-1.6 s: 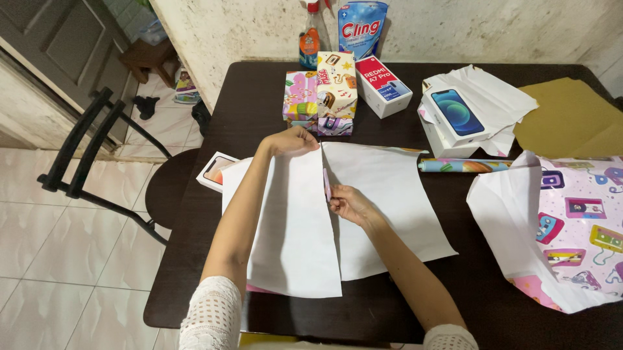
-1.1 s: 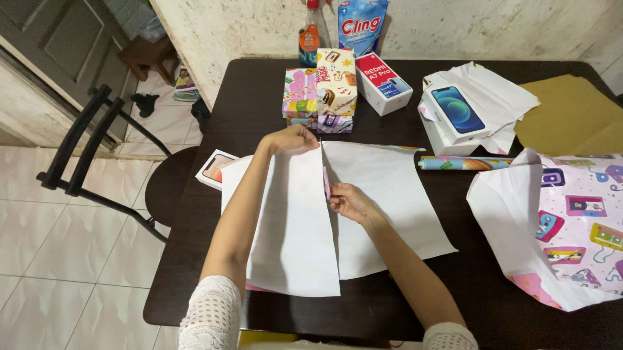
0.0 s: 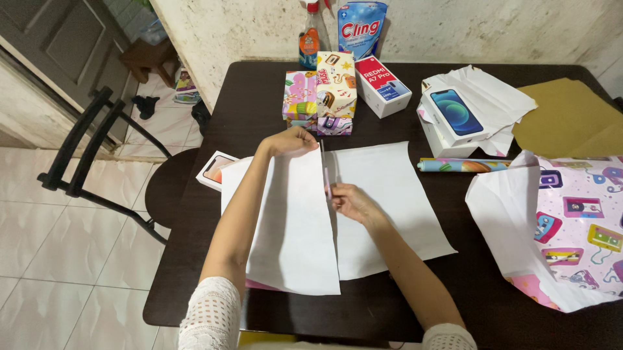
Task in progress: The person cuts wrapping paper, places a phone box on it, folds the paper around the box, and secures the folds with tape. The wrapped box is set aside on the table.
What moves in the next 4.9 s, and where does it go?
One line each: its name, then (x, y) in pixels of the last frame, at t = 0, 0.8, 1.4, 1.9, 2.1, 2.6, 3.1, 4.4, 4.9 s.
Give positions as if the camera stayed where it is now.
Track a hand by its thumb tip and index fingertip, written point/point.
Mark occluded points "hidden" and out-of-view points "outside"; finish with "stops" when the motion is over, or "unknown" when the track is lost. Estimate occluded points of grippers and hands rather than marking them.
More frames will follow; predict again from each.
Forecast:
purple-handled scissors: (325, 175) (393, 180) stops
dessert-print wrapping paper sheet: (287, 220) (280, 191) (266, 148) (281, 175) (290, 204) (311, 216) (333, 236) (330, 231) (329, 228)
white-backed wrapping paper sheet: (384, 207) (385, 209) (387, 216) (404, 213) (413, 222) stops
white phone box with orange-red screen picture: (214, 172) (214, 172) (214, 172) (214, 172) (214, 172) (214, 172) (238, 172) (343, 229) (321, 223)
left hand: (317, 146)/(315, 151) (265, 151)/(267, 145) (220, 124)/(219, 110) (251, 147)/(249, 128) (263, 175)/(264, 154) (249, 201)/(248, 191) (240, 205)/(253, 170) (335, 254)/(373, 243) (315, 244)/(348, 244)
right hand: (329, 187)/(327, 191) (338, 185)/(340, 164) (335, 219)/(359, 181) (383, 215)/(392, 194) (388, 200)/(377, 186) (366, 224)/(371, 217) (385, 233)/(393, 228) (370, 227)/(372, 221) (370, 231)/(374, 222)

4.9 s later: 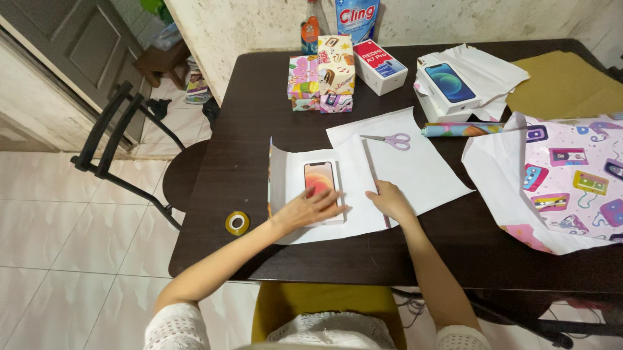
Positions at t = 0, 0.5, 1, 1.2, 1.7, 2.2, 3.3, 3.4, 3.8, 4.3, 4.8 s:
dessert-print wrapping paper sheet: (329, 193) (319, 195) (314, 186) (313, 185) (315, 184) (309, 166) (310, 183) (309, 184) (310, 187) (307, 192) (303, 192)
white phone box with orange-red screen picture: (322, 190) (318, 192) (318, 180) (317, 182) (319, 178) (314, 166) hidden hidden hidden hidden hidden
left hand: (317, 206)/(346, 202) (247, 221)/(263, 194) (326, 200)/(307, 176) (331, 205)/(307, 176) (322, 206)/(309, 172) (307, 194)/(299, 165) (294, 191)/(286, 185) (291, 190)/(284, 185) (280, 192)/(275, 193) (276, 200)/(266, 200) (307, 206)/(308, 197)
right hand: (367, 193)/(371, 187) (366, 198)/(376, 184) (361, 199)/(369, 171) (361, 193)/(361, 188) (361, 187)/(363, 183) (353, 188)/(348, 178) (307, 190)/(312, 183) (309, 192)/(314, 184) (325, 192)/(325, 185) (318, 195)/(325, 191) (315, 192)/(316, 186)

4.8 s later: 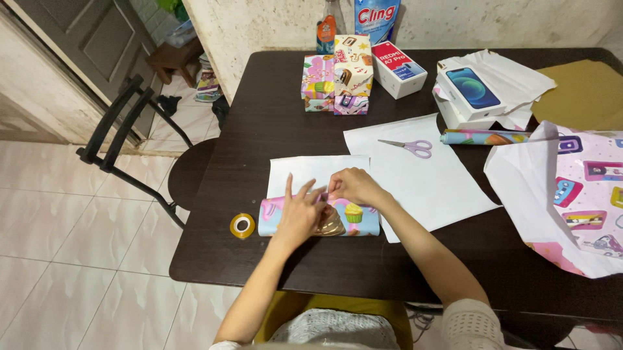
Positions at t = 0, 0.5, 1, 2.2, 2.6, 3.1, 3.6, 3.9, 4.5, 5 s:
dessert-print wrapping paper sheet: (319, 197) (319, 197) (318, 199) (321, 215) (319, 216) (366, 144) (365, 152) (340, 178) (334, 186) (338, 181)
left hand: (322, 212)/(324, 203) (331, 222)/(322, 197) (340, 235)/(323, 204) (313, 241)/(319, 222) (316, 241)/(319, 222) (308, 235)/(297, 216) (311, 234)/(300, 210) (318, 204)/(313, 185) (313, 194)/(318, 172) (350, 234)/(324, 182)
right hand: (331, 198)/(333, 192) (351, 181)/(347, 179) (345, 170)/(346, 159) (351, 243)/(352, 225) (340, 243)/(339, 211) (397, 151)/(364, 151) (379, 169)/(376, 162) (339, 208)/(355, 184) (324, 225)/(353, 174) (357, 192)/(362, 177)

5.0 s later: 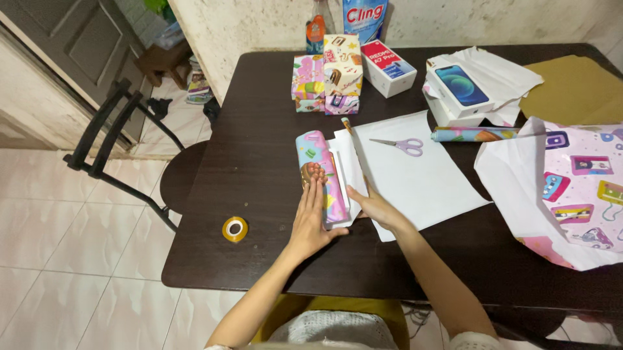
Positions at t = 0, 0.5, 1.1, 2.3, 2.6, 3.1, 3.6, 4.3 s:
dessert-print wrapping paper sheet: (330, 178) (330, 177) (329, 177) (315, 178) (310, 181) (309, 181) (313, 191) (333, 210)
left hand: (344, 231)/(316, 180) (322, 222)/(331, 192) (327, 218)/(337, 194) (279, 200)/(274, 166) (302, 183)/(296, 172) (312, 180)/(299, 173) (306, 187)/(312, 180) (318, 209)/(310, 176)
right hand: (350, 189)/(355, 174) (345, 187)/(355, 171) (344, 190)/(349, 174) (332, 212)/(332, 182) (324, 222)/(322, 199) (329, 215)/(325, 202) (336, 204)/(333, 194) (353, 218)/(328, 170)

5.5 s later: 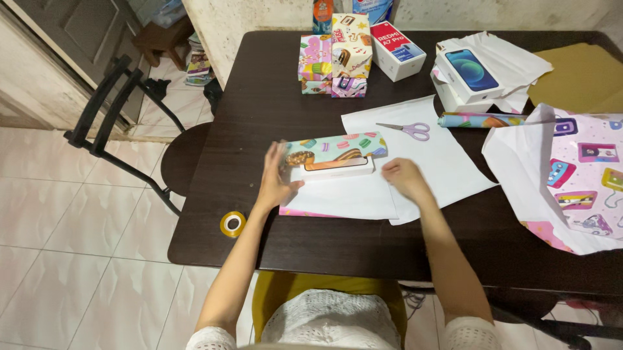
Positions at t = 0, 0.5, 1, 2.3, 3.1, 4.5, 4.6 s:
dessert-print wrapping paper sheet: (337, 177) (337, 177) (333, 171) (333, 161) (334, 174) (329, 177) (329, 177)
left hand: (302, 184)/(287, 146) (291, 190)/(289, 167) (302, 182)/(296, 169) (310, 112)/(307, 96) (308, 156)/(314, 155) (211, 184)/(211, 174) (213, 207)/(207, 198)
right hand: (380, 174)/(382, 168) (366, 176)/(370, 159) (367, 175)/(370, 164) (389, 159)/(389, 142) (356, 174)/(356, 161) (354, 175)/(341, 164) (354, 173)/(340, 164)

